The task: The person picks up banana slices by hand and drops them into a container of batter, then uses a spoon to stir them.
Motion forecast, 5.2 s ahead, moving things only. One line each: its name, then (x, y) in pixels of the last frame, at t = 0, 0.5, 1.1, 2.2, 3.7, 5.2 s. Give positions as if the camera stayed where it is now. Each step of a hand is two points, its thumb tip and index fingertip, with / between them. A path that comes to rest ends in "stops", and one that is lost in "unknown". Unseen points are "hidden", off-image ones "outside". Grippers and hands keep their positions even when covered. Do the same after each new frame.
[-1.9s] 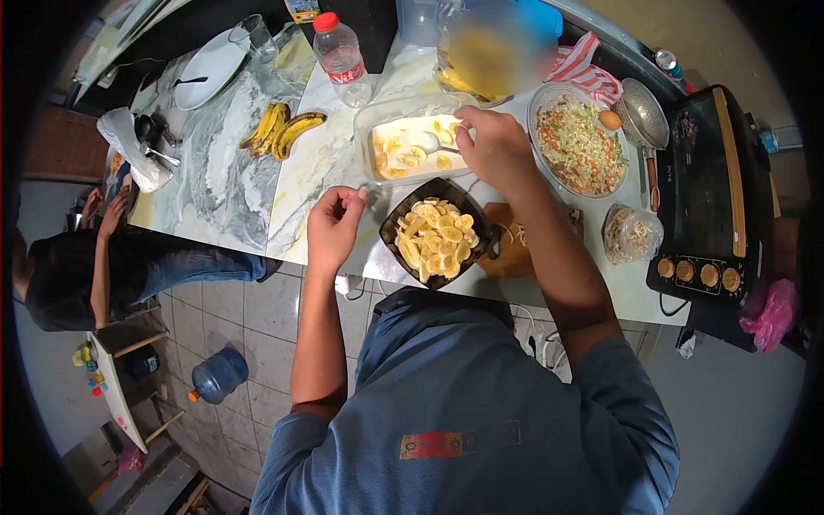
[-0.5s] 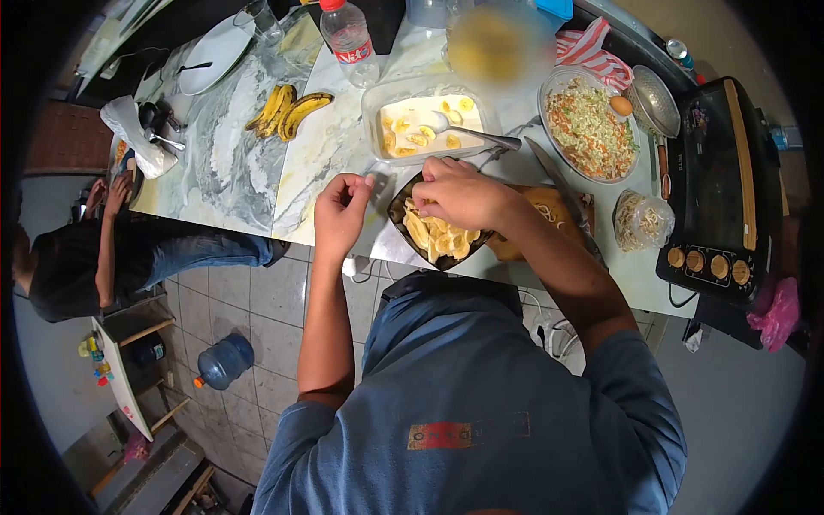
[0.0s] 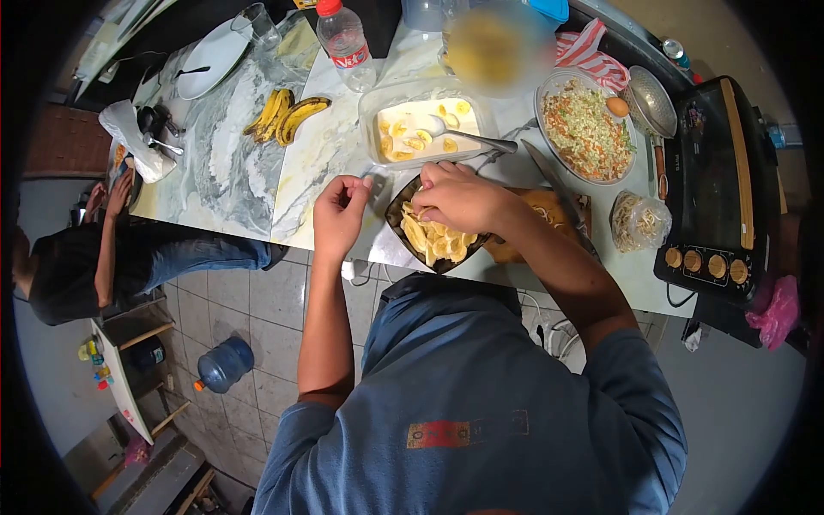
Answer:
left hand: (366, 180)/(365, 189) (362, 176)/(360, 184) (370, 171)/(367, 179) (407, 244)/(419, 204) (400, 140)/(393, 126) (387, 197)/(380, 184)
right hand: (427, 221)/(424, 213) (433, 131)/(430, 118) (446, 189)/(443, 171) (469, 235)/(461, 212) (475, 220)/(470, 198) (474, 223)/(467, 215)

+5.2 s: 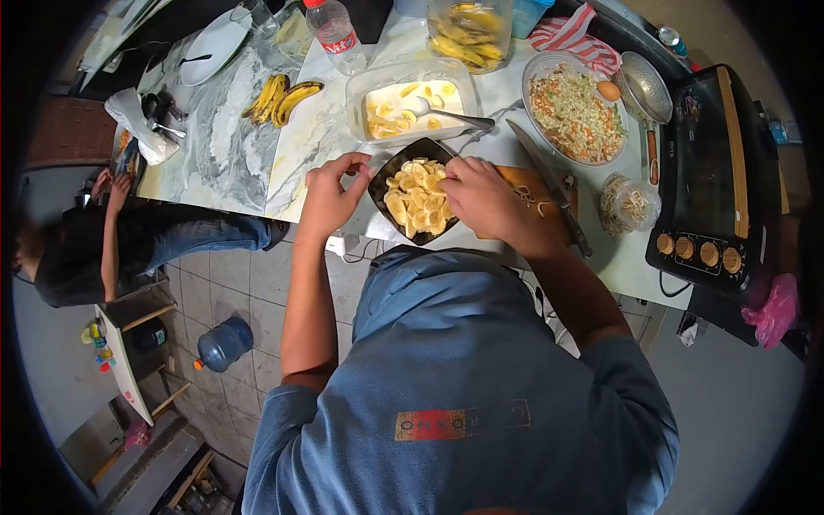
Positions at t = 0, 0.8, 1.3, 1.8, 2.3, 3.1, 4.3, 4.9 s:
left hand: (369, 172)/(363, 160) (359, 171)/(354, 158) (358, 168)/(354, 156) (373, 171)/(368, 159) (368, 180)/(363, 168) (361, 179)/(357, 165) (384, 164)/(378, 165) (386, 174)/(382, 170)
right hand: (453, 197)/(447, 190) (424, 104)/(422, 97) (444, 129)/(440, 114) (441, 182)/(429, 162) (435, 186)/(426, 167) (434, 171)/(425, 158) (455, 184)/(446, 169) (459, 183)/(457, 181)

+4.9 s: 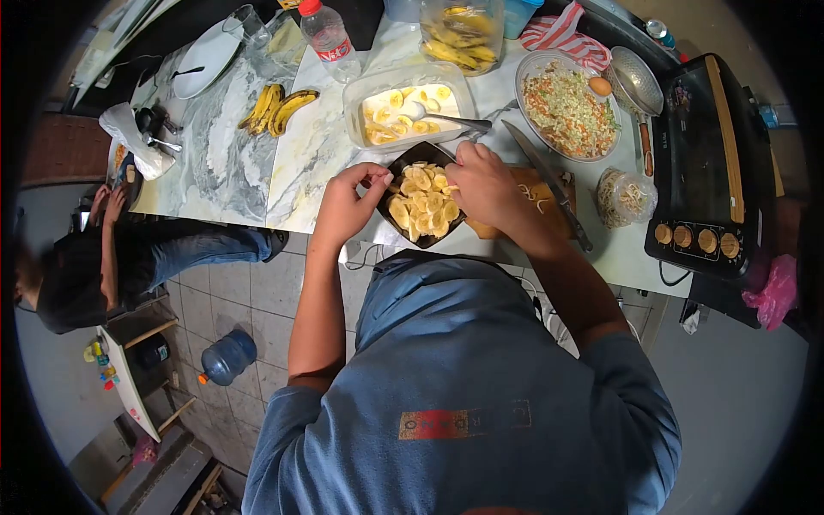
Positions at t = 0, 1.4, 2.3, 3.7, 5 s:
banana slice: (449, 188) (428, 178) (438, 168) hidden hidden
left hand: (388, 179)/(383, 176) (417, 182)/(415, 151) (407, 175)/(408, 147) (370, 151)/(361, 142) (368, 134)/(366, 131)
right hand: (460, 185)/(458, 183) (431, 178)/(433, 148) (445, 163)/(447, 140) (449, 124)/(469, 95) (471, 74)/(467, 90)

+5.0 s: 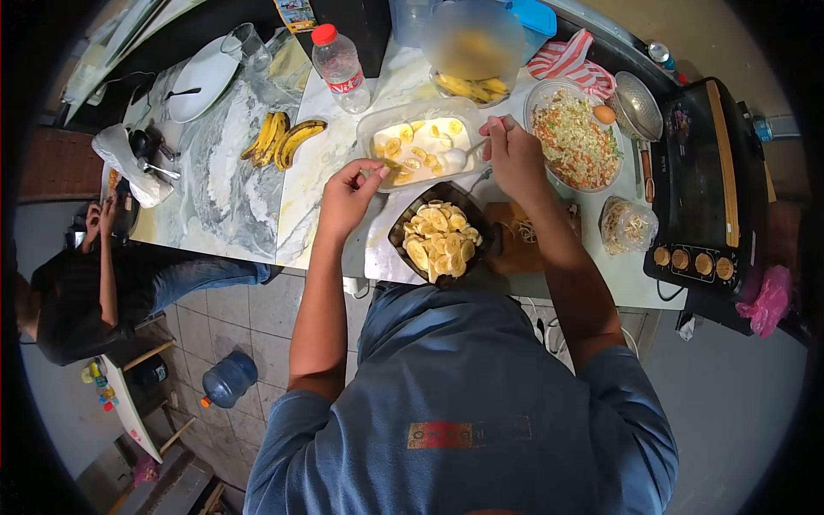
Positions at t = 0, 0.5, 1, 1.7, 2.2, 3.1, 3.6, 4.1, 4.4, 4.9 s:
left hand: (384, 173)/(381, 169) (385, 173)/(382, 170) (385, 173)/(382, 169) (385, 174)/(381, 170) (385, 174)/(382, 170) (379, 176)/(378, 172) (392, 209)/(391, 203) (393, 221)/(389, 214) (392, 219)/(390, 211) (383, 208)/(381, 199)
right hand: (494, 118)/(486, 132) (490, 126)/(488, 132) (498, 125)/(486, 134) (497, 121)/(491, 131) (491, 117)/(478, 128) (496, 138)/(515, 122) (463, 253)/(452, 227) (462, 257)/(458, 243) (461, 249)/(460, 238) (442, 164)/(443, 155)

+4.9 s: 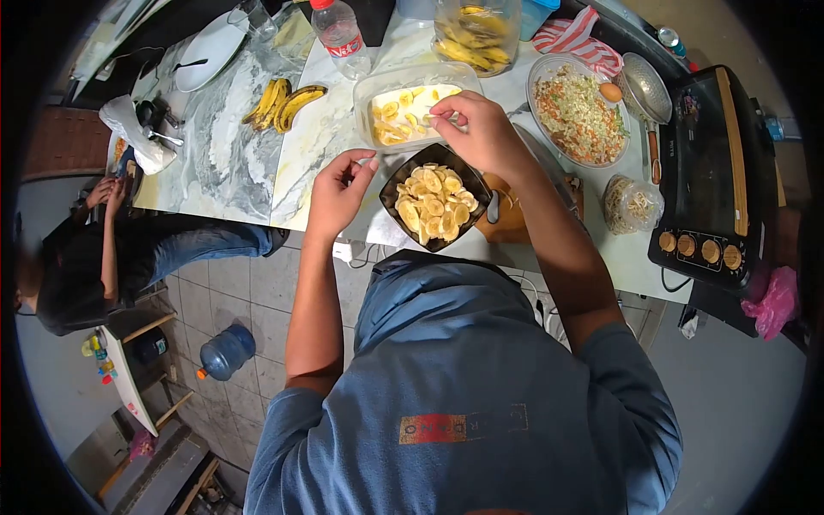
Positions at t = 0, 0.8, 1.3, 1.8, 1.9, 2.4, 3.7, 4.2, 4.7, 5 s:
left hand: (375, 166)/(374, 158) (384, 171)/(383, 163) (384, 182)/(381, 175) (424, 234)/(425, 203) (430, 239)/(427, 205) (434, 237)/(421, 199) (431, 240)/(438, 208) (439, 240)/(444, 209) (440, 235)/(438, 211) (435, 232)/(426, 207)
right hand: (435, 121)/(436, 113) (463, 223)/(450, 202) (449, 232)/(445, 212) (448, 237)/(449, 218) (448, 236)/(450, 217) (454, 230)/(454, 218) (458, 116)/(462, 108) (485, 150)/(489, 138) (474, 215)/(472, 202) (457, 232)/(452, 216)

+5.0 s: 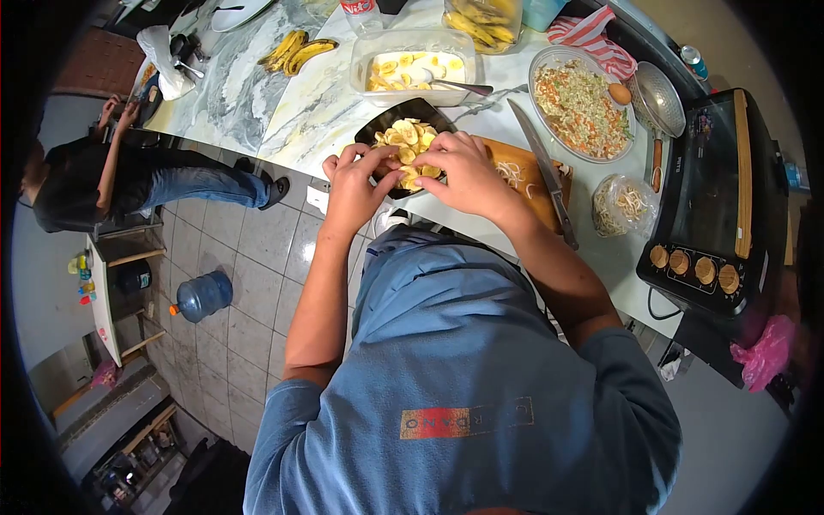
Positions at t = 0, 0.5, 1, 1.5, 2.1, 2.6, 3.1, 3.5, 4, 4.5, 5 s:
banana slice: hidden hidden (415, 132) (402, 117) (403, 107) (382, 75) (406, 52) hidden hidden hidden hidden
banana slice: hidden hidden hidden hidden (411, 117) (442, 80) hidden hidden hidden hidden hidden
left hand: (400, 179)/(395, 151) (369, 160)/(363, 139) (372, 143)/(372, 124) (398, 132)/(400, 106) (398, 119)/(400, 97) (382, 86)/(380, 66) (406, 58)/(406, 44) (427, 75)/(425, 64) (392, 58)/(392, 52) (355, 96)/(355, 89) (346, 119)/(347, 111)
right hand: (422, 182)/(420, 166) (412, 181)/(419, 170) (414, 138)/(419, 136) (410, 125)/(403, 121) (413, 123)/(405, 120) (440, 86)/(443, 83) (472, 63)/(477, 58) (485, 76)/(494, 70) (451, 99)/(454, 83) (408, 167)/(400, 141) (411, 169)/(404, 142)

